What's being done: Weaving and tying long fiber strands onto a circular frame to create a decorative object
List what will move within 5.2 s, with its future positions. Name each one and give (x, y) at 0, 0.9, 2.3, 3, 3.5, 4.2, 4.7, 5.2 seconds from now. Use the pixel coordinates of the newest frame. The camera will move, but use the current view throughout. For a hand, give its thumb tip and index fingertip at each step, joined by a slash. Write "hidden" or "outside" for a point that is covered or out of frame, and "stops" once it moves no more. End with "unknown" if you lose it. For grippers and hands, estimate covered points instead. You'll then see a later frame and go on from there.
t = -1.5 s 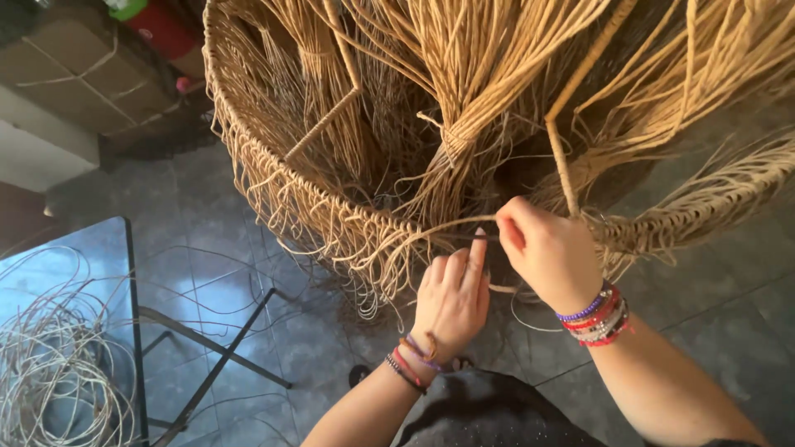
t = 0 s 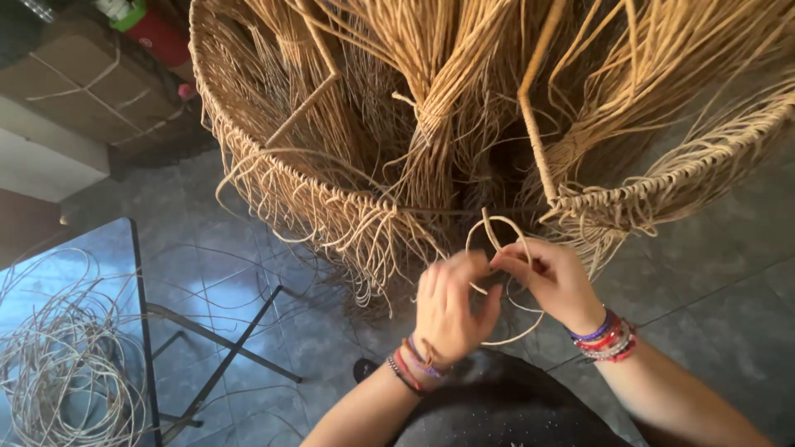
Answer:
long tan fiber strand: (499, 236) (500, 240) (472, 271) (456, 254) (444, 231) (435, 238) (431, 229) (411, 236)
left hand: (499, 285)/(490, 263) (485, 222)/(491, 209) (358, 253)/(354, 233) (444, 276)/(463, 255) (388, 144)/(401, 195) (355, 176)/(396, 210) (387, 250)/(409, 289) (405, 263)/(412, 274)
right hand: (497, 262)/(497, 258) (494, 260)/(495, 257) (490, 275)/(475, 265) (478, 258)/(467, 245) (465, 255)/(452, 263) (463, 284)/(452, 287) (453, 232)/(448, 201) (416, 216)/(464, 217)

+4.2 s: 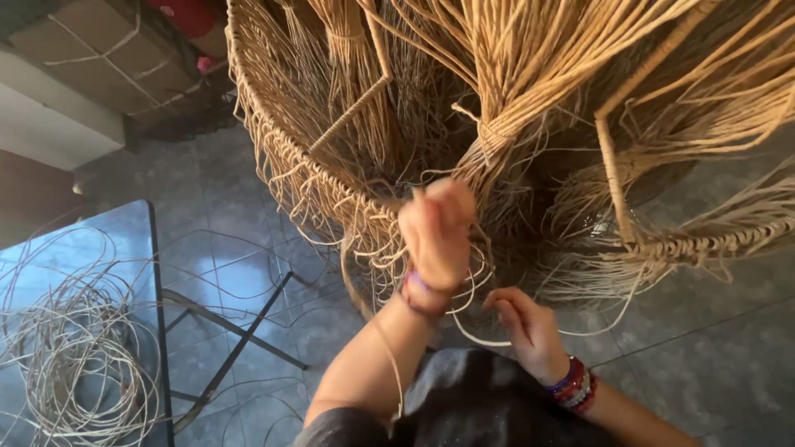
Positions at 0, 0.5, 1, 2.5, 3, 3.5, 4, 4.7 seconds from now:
long tan fiber strand: (482, 261) (481, 253) (454, 254) hidden hidden hidden hidden hidden
long tan fiber strand: hidden hidden hidden hidden (124, 306) outside outside (161, 352)
circular frame with fiber fringe: (515, 130) (515, 130) (508, 128) (476, 135) stops
left hand: (414, 197)/(453, 235) (433, 272)/(451, 313) (447, 284)/(450, 293) (81, 407)/(68, 394) (87, 355)/(100, 347) outside outside (163, 327)/(172, 321)
right hand: (501, 305)/(487, 305) (505, 258)/(504, 224) (461, 233)/(513, 238) (152, 352)/(126, 341) (138, 302)/(129, 308) outside (80, 322)/(52, 296) (201, 339)/(207, 348)

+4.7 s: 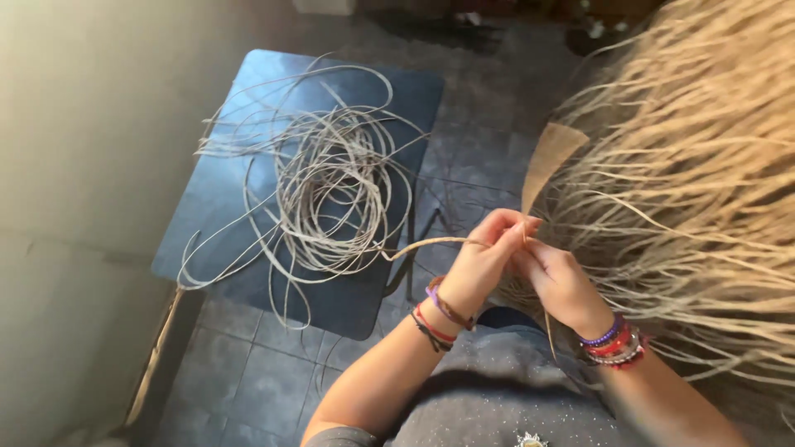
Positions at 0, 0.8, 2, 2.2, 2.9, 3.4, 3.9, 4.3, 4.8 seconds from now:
long tan fiber strand: (478, 242) (570, 280) outside outside outside outside outside outside outside
left hand: (518, 225)/(522, 223) (477, 258)/(489, 273) outside (782, 409)/outside outside outside outside outside outside
right hand: (520, 253)/(509, 263) (669, 337)/(642, 344) outside outside outside outside outside outside outside

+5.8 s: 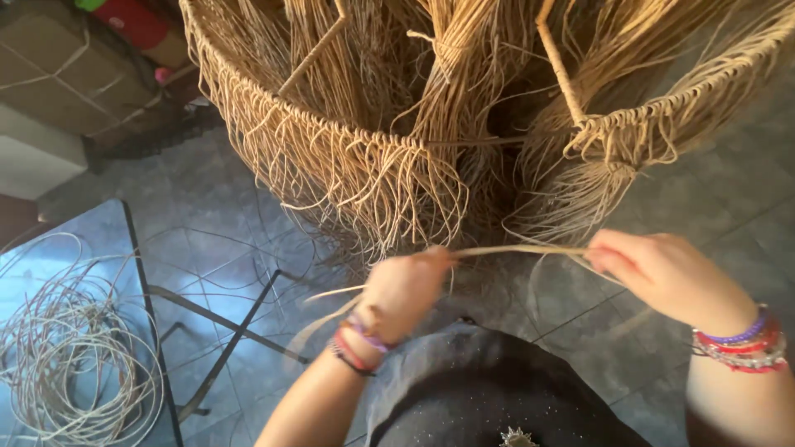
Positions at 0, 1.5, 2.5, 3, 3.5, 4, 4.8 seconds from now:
long tan fiber strand: (515, 250) (488, 240) (494, 252) (478, 146) (485, 164) (505, 177) (498, 188)
left hand: (447, 268)/(440, 271) (441, 246)/(443, 247) (415, 246)/(419, 231) (489, 194)/(469, 141) (489, 187)/(479, 182) (514, 206)/(503, 205) (506, 213)/(498, 202)
right hand: (591, 259)/(595, 274) (543, 243)/(541, 254) (568, 216)/(552, 213) (491, 147)/(493, 145) (496, 163)/(494, 132) (509, 227)/(510, 217) (503, 198)/(508, 194)

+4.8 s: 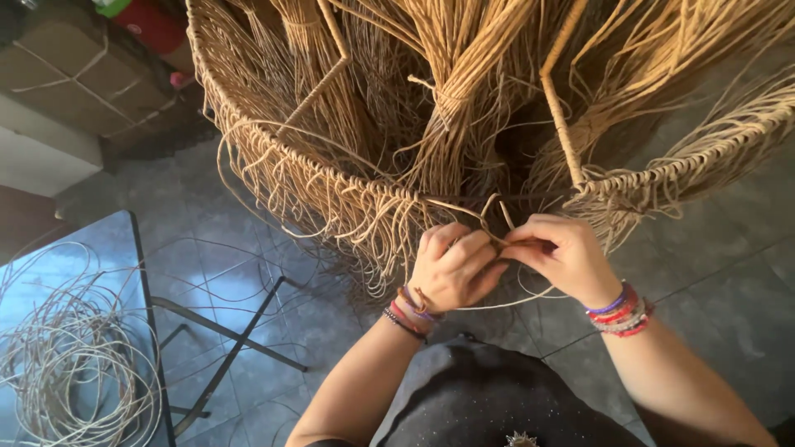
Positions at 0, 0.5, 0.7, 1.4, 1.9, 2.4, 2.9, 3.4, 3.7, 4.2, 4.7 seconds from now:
long tan fiber strand: (494, 236) (498, 243) (494, 243) (496, 244) (490, 244) (483, 243) (482, 240) (472, 245) (456, 240) (449, 233) (444, 235)
left hand: (501, 262)/(493, 250) (499, 278)/(508, 278) (501, 318)/(499, 320) (494, 300)/(490, 309) (485, 281)/(496, 293) (484, 290)/(477, 282) (466, 282)/(460, 279) (442, 291)/(442, 266) (439, 251)/(438, 212) (412, 171)/(433, 194) (386, 133)/(395, 174)
right hand: (499, 247)/(504, 244) (511, 241)/(503, 238) (511, 241)/(512, 238) (510, 242)/(505, 239) (507, 242)/(502, 245) (500, 245)/(495, 248) (502, 248)/(498, 254) (488, 255)/(485, 266) (474, 245)/(471, 279) (469, 244)/(458, 270) (459, 256)/(474, 288)

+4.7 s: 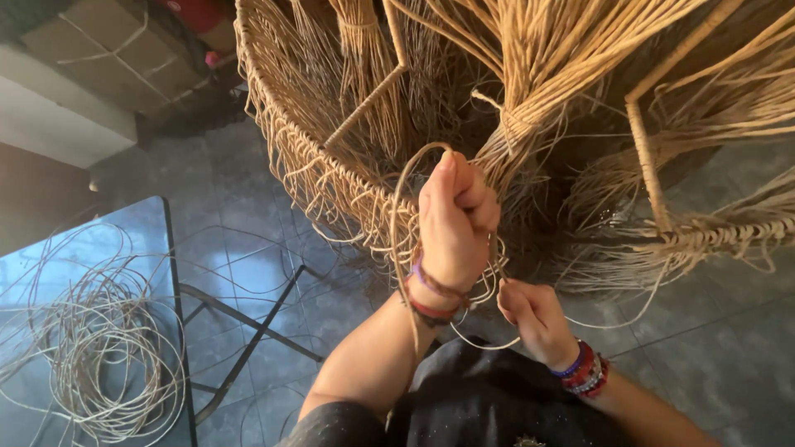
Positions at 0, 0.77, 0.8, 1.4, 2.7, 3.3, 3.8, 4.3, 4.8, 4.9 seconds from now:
circular frame with fiber fringe: (528, 124) (528, 124) (528, 124) (536, 124) (510, 116) (501, 119) (495, 107) (483, 123) (381, 147) (381, 147)
left hand: (449, 157)/(454, 201) (439, 196)/(458, 230) (440, 224)/(463, 252) (468, 295)/(471, 326) (413, 263)/(415, 273) (431, 227)/(417, 205) (460, 230)/(443, 218) (446, 231)/(363, 188) (329, 293)/(331, 280) (278, 306)/(283, 299)
right hand: (508, 287)/(520, 322) (511, 294)/(511, 322) (506, 298)/(508, 323) (512, 237)/(529, 238) (514, 241)/(528, 240) (517, 242)/(528, 245) (516, 240)/(531, 240) (510, 234)/(522, 231) (370, 331)/(337, 304) (336, 337)/(304, 313)

